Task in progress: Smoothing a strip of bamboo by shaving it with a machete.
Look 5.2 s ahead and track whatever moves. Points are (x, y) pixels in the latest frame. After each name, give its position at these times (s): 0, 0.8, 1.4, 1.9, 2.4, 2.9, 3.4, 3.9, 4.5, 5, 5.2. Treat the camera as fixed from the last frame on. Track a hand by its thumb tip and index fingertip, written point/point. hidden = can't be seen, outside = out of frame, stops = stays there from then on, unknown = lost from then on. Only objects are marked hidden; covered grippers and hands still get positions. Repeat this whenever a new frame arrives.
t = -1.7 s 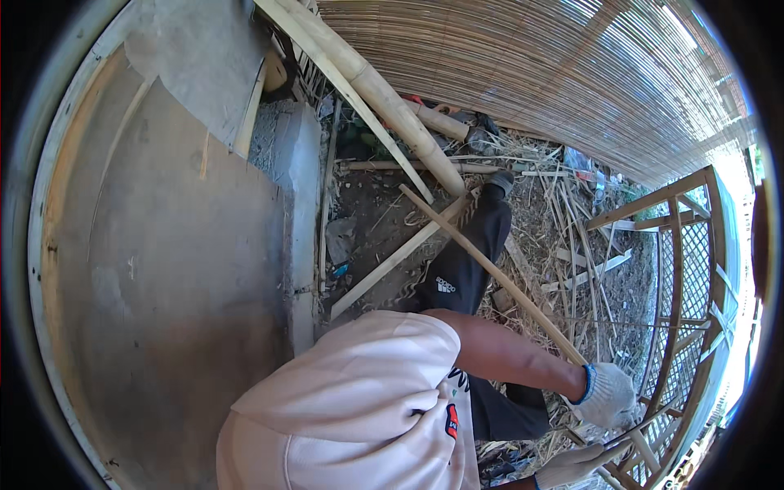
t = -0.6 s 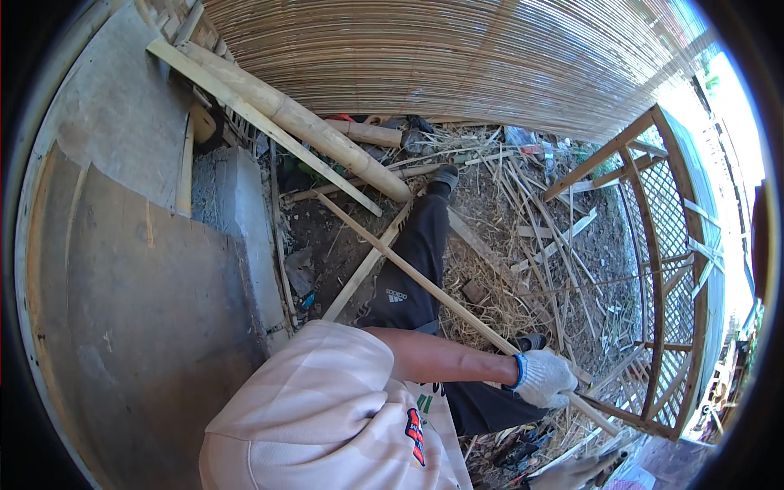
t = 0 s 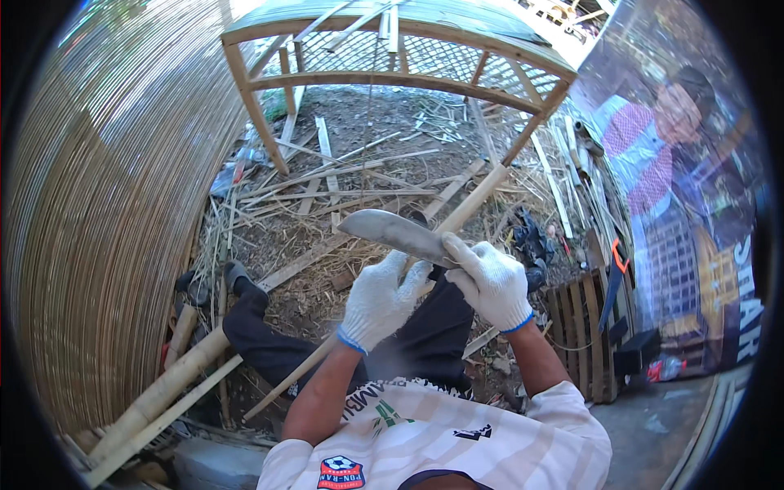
long flat bamboo strip: (398, 281) (390, 275) (381, 279) (366, 288) (370, 286) (62, 234) (150, 292) (153, 288) (205, 277) (237, 282) (250, 283)
steel machete: (404, 235) (392, 243) (378, 263) (507, 162) (406, 203) (509, 241) (412, 262) (389, 275) (239, 279) (213, 295) (222, 293)
left hand: (424, 265)/(416, 260) (398, 283)/(393, 294) (388, 288)/(381, 290) (377, 295)/(370, 299) (381, 293)/(372, 299) (86, 243)/(102, 245) (42, 299)/(82, 269) (159, 274)/(194, 258) unknown
right hand: (451, 274)/(449, 236) (439, 278)/(440, 239) (420, 299)/(417, 260) (506, 221)/(512, 195) (448, 242)/(448, 209) (514, 249)/(492, 245) (412, 292)/(398, 284) (394, 324)/(380, 312) (300, 336)/(286, 313) (277, 351)/(276, 342) (283, 346)/(285, 340)

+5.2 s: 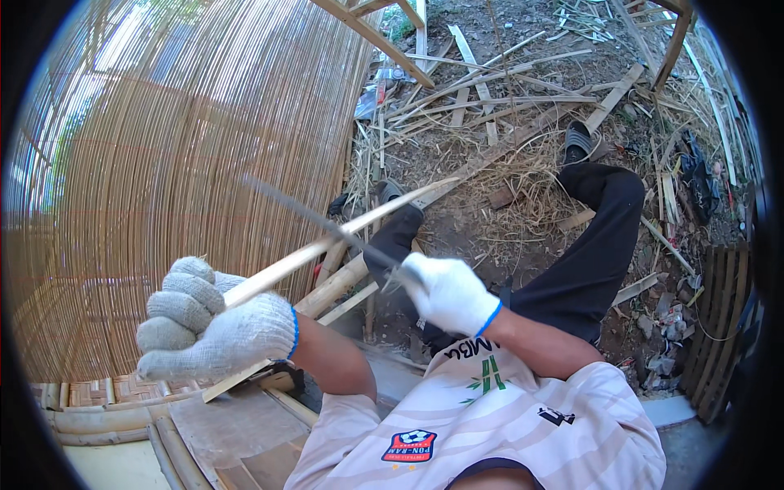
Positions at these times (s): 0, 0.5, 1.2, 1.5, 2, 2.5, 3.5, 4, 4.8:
long flat bamboo strip: (331, 239) (350, 229) (361, 224) (366, 222) (363, 227) (362, 223) (359, 224) (360, 228) (347, 236)
steel machete: (339, 233) (356, 226) (375, 217) (392, 214) (379, 228) (419, 213) (417, 212) (435, 213) (346, 231)
left hand: (135, 365)/(199, 341) (132, 357)/(205, 343) (133, 346)/(206, 346) (130, 344)/(204, 347) (134, 359)/(202, 351) (138, 367)/(199, 354) (132, 371)/(190, 354) (140, 368)/(198, 356) (154, 378)/(216, 359)
right hand: (401, 284)/(406, 276) (418, 281)/(422, 277) (429, 261)/(435, 259) (434, 255)/(441, 252) (437, 251)/(444, 251) (448, 244)/(452, 245) (451, 239)/(457, 241) (459, 234)/(463, 238) (410, 282)/(409, 275)

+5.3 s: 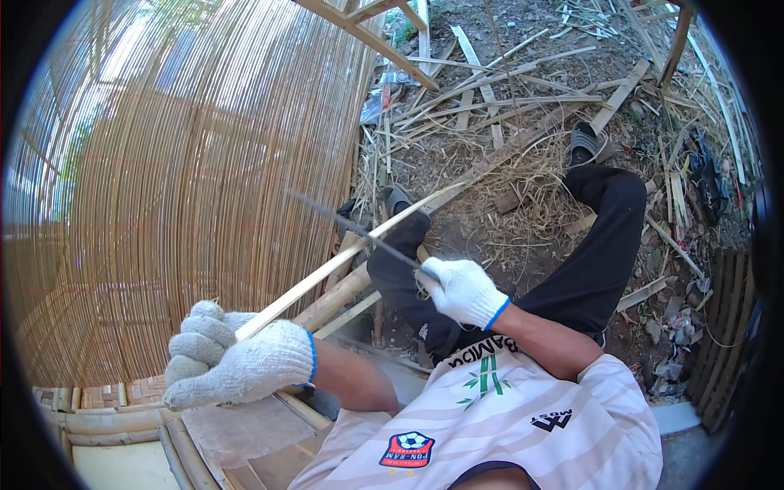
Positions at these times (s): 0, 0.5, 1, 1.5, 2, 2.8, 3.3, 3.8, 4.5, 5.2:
steel machete: (370, 238) (371, 238) (388, 240) (396, 242) (335, 255) (402, 245) (416, 240) (422, 233) (390, 240) (431, 229)
left hand: (158, 382)/(217, 376) (155, 381)/(211, 371) (161, 398)/(218, 375) (167, 409)/(226, 374) (161, 404)/(220, 373) (154, 371)/(213, 357) (156, 375)/(217, 362) (166, 397)/(227, 373) (163, 396)/(224, 369) (160, 375)/(217, 365)
right hand: (422, 280)/(425, 276) (426, 270)/(431, 267) (417, 278)/(418, 272) (421, 281)/(426, 278) (410, 301)/(414, 293) (431, 281)/(436, 278) (439, 273)/(445, 270) (443, 273)/(447, 268) (441, 273)/(442, 269) (456, 259)/(461, 258)

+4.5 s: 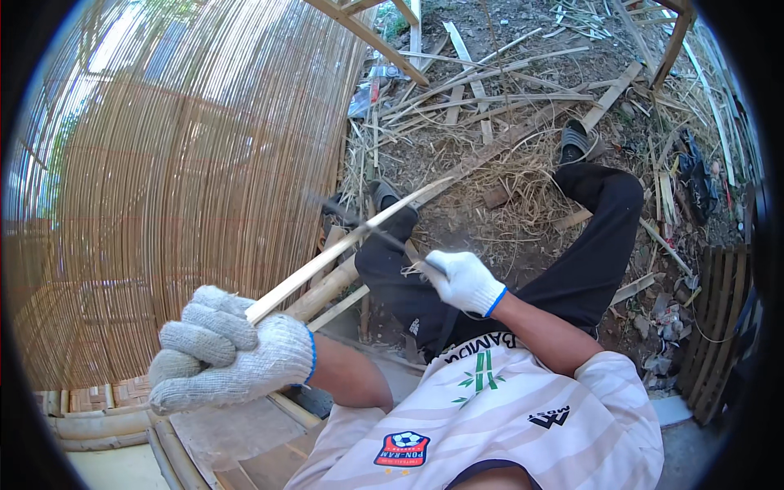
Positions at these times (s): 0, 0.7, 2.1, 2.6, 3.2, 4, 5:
long flat bamboo strip: (343, 244) (331, 249) (347, 243) (348, 244) (357, 242) (366, 239) (356, 232)
steel machete: (380, 234) (420, 224) (427, 221) (445, 202) (404, 236) (407, 240) (427, 218)
left hand: (151, 399)/(215, 368) (146, 376)/(207, 364) (155, 404)/(215, 374) (147, 386)/(208, 373) (152, 377)/(212, 380) (148, 380)/(203, 374) (134, 359)/(193, 364)
right hand: (431, 268)/(433, 264) (446, 254)/(450, 253) (447, 248)/(452, 251) (462, 239)/(466, 245) (432, 270)/(436, 266) (430, 274)/(434, 273) (449, 244)/(453, 247)

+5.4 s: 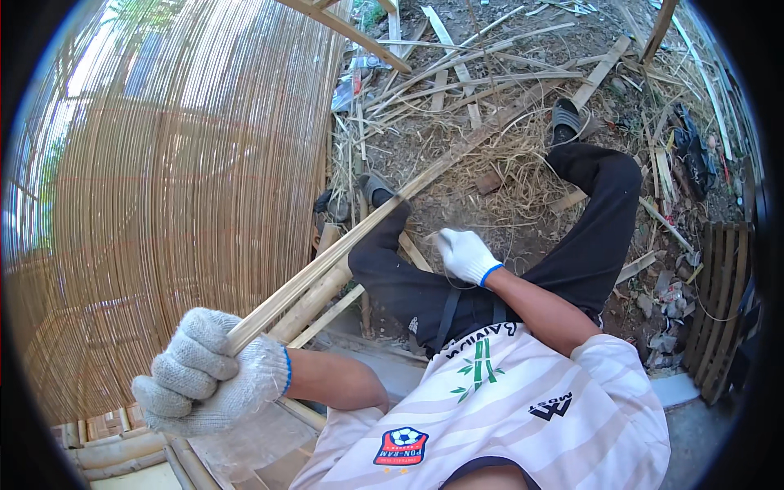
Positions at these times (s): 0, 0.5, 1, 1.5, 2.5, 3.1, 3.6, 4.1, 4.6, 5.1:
long flat bamboo strip: (334, 252) (333, 251) (329, 247) (326, 250) (328, 246) (316, 262) (312, 273) (331, 262) (319, 259) (311, 265)
steel machete: (416, 217) (433, 215) (421, 210) (393, 213) (443, 209) (270, 272) (417, 218) (386, 232) (287, 275) (295, 272)
left hand: (142, 411)/(195, 403) (143, 403)/(193, 398) (139, 392)/(191, 395) (136, 395)/(192, 398) (135, 377)/(189, 387) (135, 400)/(188, 390) (137, 389)/(197, 386) (142, 406)/(194, 393) (152, 396)/(202, 392) (154, 399)/(199, 389)
right hand: (435, 244)/(438, 242) (451, 235)/(457, 239) (440, 236)/(446, 238) (429, 239)/(435, 242) (457, 230)/(460, 234) (369, 321)/(371, 309) (444, 254)/(452, 256) (418, 266)/(422, 260) (379, 318)/(378, 303) (383, 315)/(379, 305)

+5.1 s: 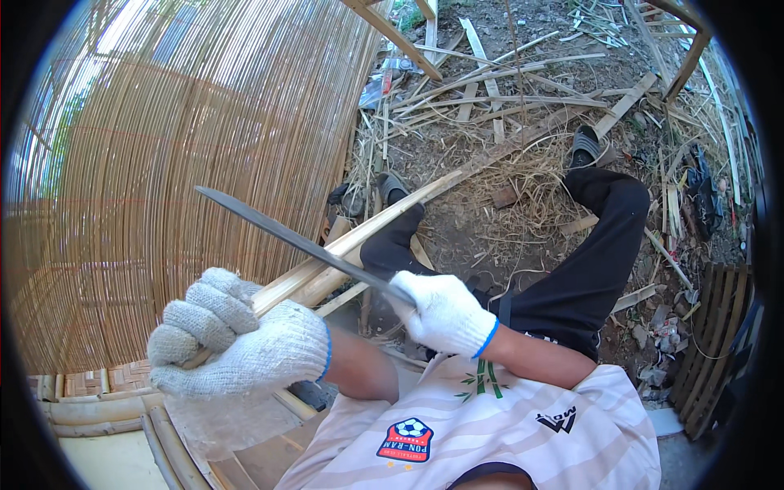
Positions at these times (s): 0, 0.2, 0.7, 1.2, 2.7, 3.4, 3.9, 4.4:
long flat bamboo strip: (350, 239) (348, 247) (370, 244) (355, 228) (346, 234) (341, 235) (349, 235) (363, 244)
steel machete: (316, 251) (327, 256) (340, 238) (354, 225) (465, 212) (465, 212) (429, 219) (347, 233)
left hand: (154, 357)/(208, 353) (150, 362)/(207, 353) (151, 347)/(212, 342) (143, 346)/(201, 341) (154, 349)/(199, 343) (150, 343)/(197, 346) (141, 354)/(200, 353) (152, 377)/(207, 375)
right hand: (397, 306)/(395, 296) (408, 294)/(407, 289) (410, 285)/(416, 278) (414, 277)/(417, 270) (467, 245)/(474, 253) (471, 246)/(476, 252) (447, 248)/(454, 254) (414, 280)/(416, 272)

